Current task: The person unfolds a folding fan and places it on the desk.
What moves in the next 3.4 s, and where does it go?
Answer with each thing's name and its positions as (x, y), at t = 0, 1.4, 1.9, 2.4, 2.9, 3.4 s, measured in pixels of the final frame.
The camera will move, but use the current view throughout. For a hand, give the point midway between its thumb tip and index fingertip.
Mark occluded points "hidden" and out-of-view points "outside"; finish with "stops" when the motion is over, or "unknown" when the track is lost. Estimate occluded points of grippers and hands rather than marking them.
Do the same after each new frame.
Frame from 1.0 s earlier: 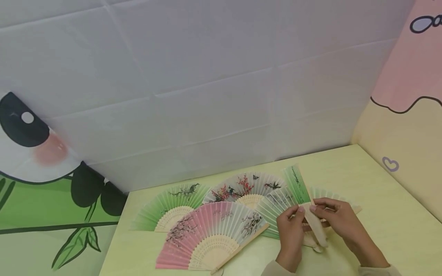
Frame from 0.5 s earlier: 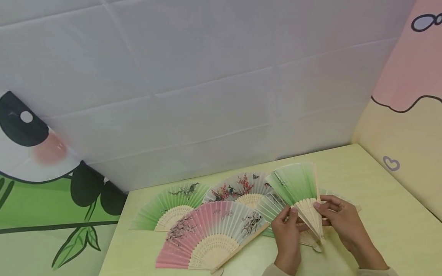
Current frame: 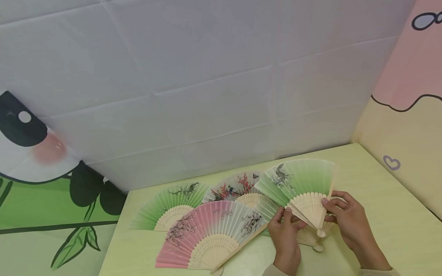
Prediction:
green folding fan with bird painting: (303, 191) (320, 170) (329, 166) (334, 165) (336, 165) hidden
left hand: (284, 203) (288, 191) (294, 185) (304, 183) (309, 180) unknown
right hand: (316, 197) (346, 185) (352, 180) (355, 175) (355, 172) unknown

